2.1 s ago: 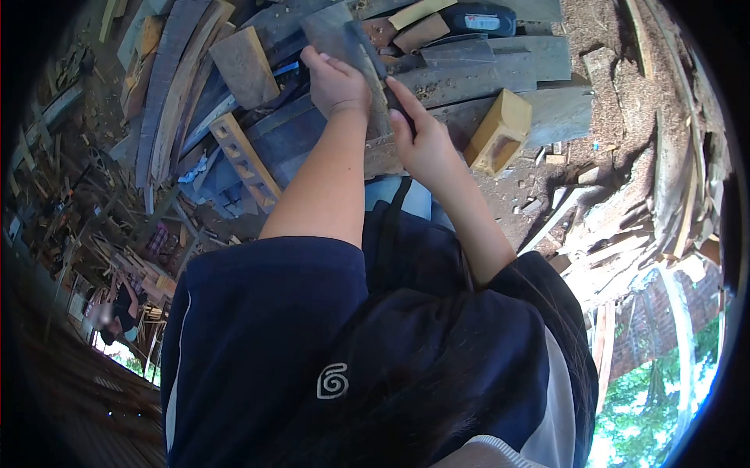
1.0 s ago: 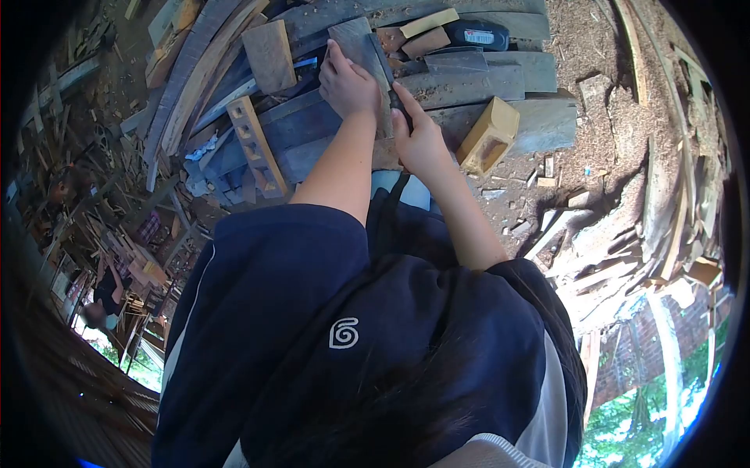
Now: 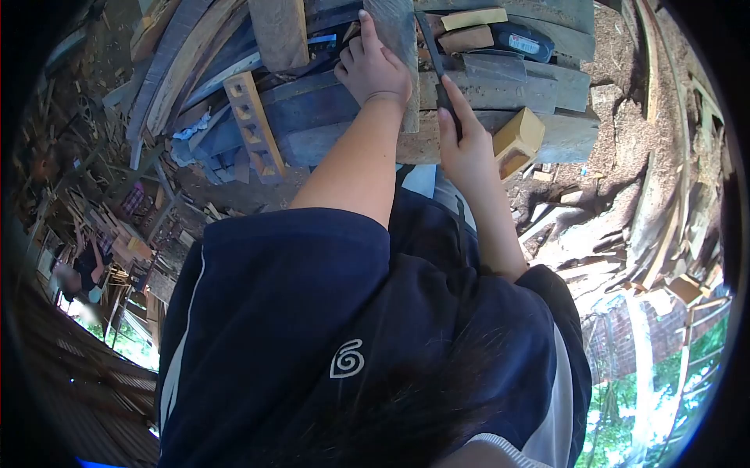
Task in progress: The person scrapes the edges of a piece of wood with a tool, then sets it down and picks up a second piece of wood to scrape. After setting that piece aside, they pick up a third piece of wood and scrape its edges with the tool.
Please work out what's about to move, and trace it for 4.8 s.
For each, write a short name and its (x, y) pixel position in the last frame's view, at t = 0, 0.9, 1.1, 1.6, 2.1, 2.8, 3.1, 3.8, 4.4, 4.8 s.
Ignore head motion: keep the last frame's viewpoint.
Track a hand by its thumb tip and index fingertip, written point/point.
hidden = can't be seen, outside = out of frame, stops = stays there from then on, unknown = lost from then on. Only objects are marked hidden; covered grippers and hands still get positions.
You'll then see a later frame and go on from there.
flat weathered wooden board: (400, 53) (408, 63) (410, 64) (407, 65) (407, 66) (402, 67) (404, 68) (395, 63) (399, 68) (403, 64)
metal scraping tool with dark handle: (443, 88) (439, 85) (444, 78) (437, 81) (440, 77) (440, 80) (441, 87) (440, 79) (441, 100) (436, 73)
left hand: (383, 49)/(359, 15) outside outside outside stops
right hand: (440, 114)/(445, 80) (441, 111)/(442, 82) (445, 106)/(446, 77) (440, 105)/(437, 82) (442, 94)/(438, 71) (445, 98)/(441, 71) (443, 109)/(442, 83) (456, 85)/(436, 66) (442, 120)/(442, 93) (436, 99)/(435, 75)

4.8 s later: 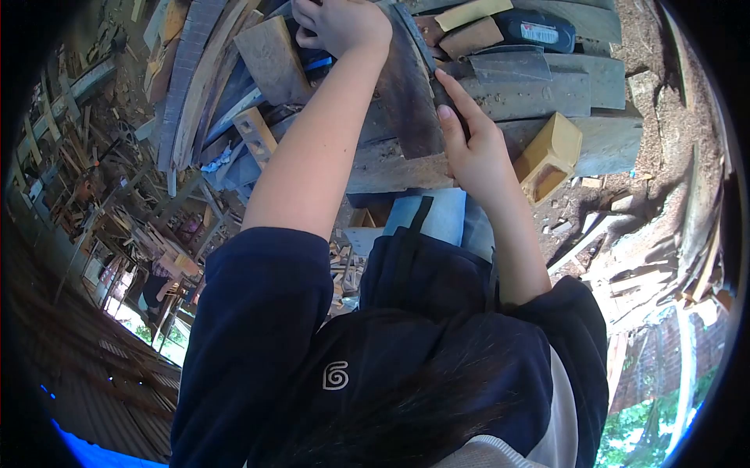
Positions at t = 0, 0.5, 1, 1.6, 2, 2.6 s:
metal scraping tool with dark handle: (437, 85) (428, 86) (432, 79) (416, 58) (443, 85) (442, 76)
right hand: (440, 117)/(438, 87) (431, 109)/(430, 78) (435, 93)/(430, 68) (423, 87)/(424, 50) (451, 110)/(446, 76) (450, 108)/(452, 70)

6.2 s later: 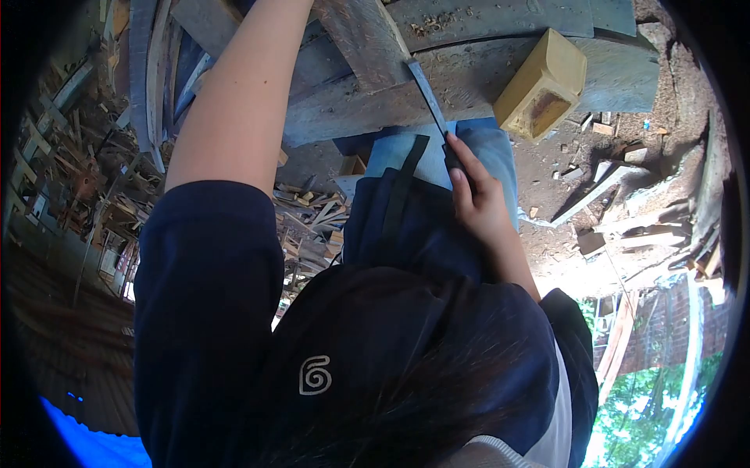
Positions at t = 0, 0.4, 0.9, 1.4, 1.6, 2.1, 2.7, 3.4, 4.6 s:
metal scraping tool with dark handle: hidden hidden hidden (417, 84) (440, 122) (425, 120) (428, 124) (420, 123) (402, 79)

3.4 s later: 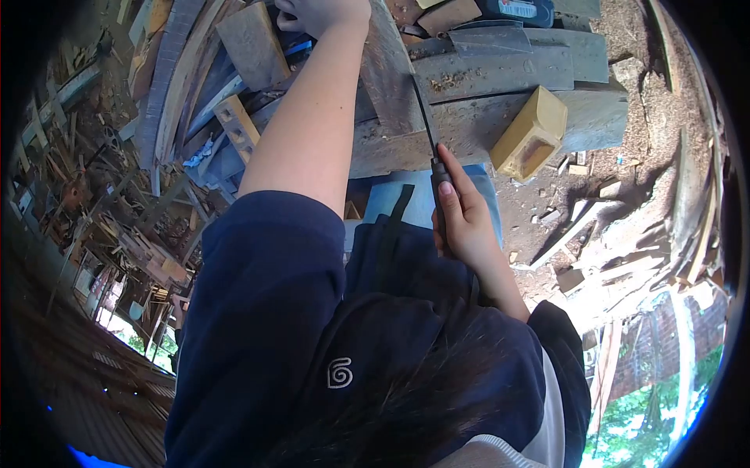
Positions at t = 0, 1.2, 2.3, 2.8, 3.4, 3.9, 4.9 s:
flat weathered wooden board: (384, 61) (382, 62) (383, 65) (385, 70) (385, 70) (385, 66) (352, 75)
metal scraping tool with dark handle: (438, 164) (429, 126) (439, 143) (433, 132) (436, 127) (442, 117) (584, 298)
left hand: outside outside outside outside outside outside (401, 144)/(400, 78)
right hand: (442, 183)/(436, 152) (443, 135)/(430, 113) (440, 167)/(441, 133) (434, 159)/(434, 127) (437, 152)/(440, 115) (471, 122)/(443, 101) (584, 318)/(592, 288)

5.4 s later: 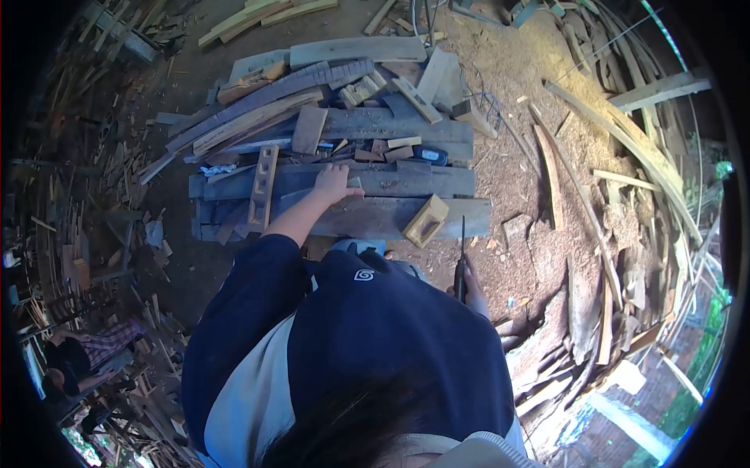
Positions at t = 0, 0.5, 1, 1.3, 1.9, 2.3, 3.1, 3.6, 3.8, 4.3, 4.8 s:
flat weathered wooden board: (322, 193) (346, 179) (364, 162) (366, 160) (369, 167) (368, 166) (364, 180) stops
metal scraping tool with dark handle: (462, 260) (467, 240) (461, 237) (456, 224) (421, 209) (399, 214) (389, 202) (392, 220) (389, 206) (388, 194) (389, 199)
left hand: (363, 195)/(343, 172) (356, 137)/(343, 140) (356, 121)/(339, 129) (366, 136)/(353, 126) (368, 129)/(358, 120) (360, 117)/(357, 109) (357, 117)/(354, 111) stops
right hand: (468, 271)/(465, 256) (473, 252)/(472, 237) (467, 245)/(466, 232) (461, 233)/(460, 223) (423, 224)/(423, 209) (401, 227)/(402, 213) (388, 215)/(390, 200) (392, 233)/(395, 215) (388, 221)/(392, 202) (388, 209)/(391, 194) (389, 212)/(390, 201)

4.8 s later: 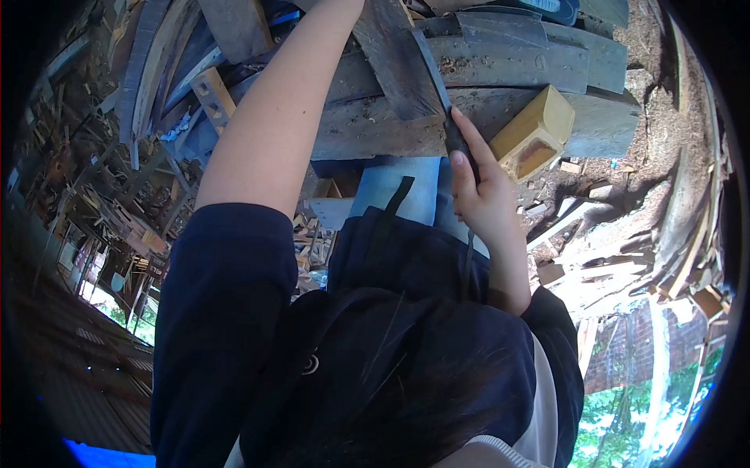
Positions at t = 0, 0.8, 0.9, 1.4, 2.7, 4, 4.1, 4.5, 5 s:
flat weathered wooden board: (390, 49) (396, 46) (396, 45) (394, 45) (391, 40) (386, 33) stops
metal scraping tool with dark handle: (450, 117) (442, 71) (446, 96) (430, 62) (426, 52) (420, 52) (424, 65) (434, 92) (432, 81)
left hand: outside outside outside outside outside (372, 24)/outside (416, 98)/(455, 67) (423, 110)/(449, 91) (450, 113)/(458, 103)
right hand: (453, 155)/(454, 117) (444, 108)/(444, 73) (451, 130)/(451, 92) (435, 103)/(437, 60) (431, 83)/(431, 52) (435, 60)/(472, 35) (435, 63)/(472, 34) (491, 100)/(546, 63) (497, 154)/(549, 135)

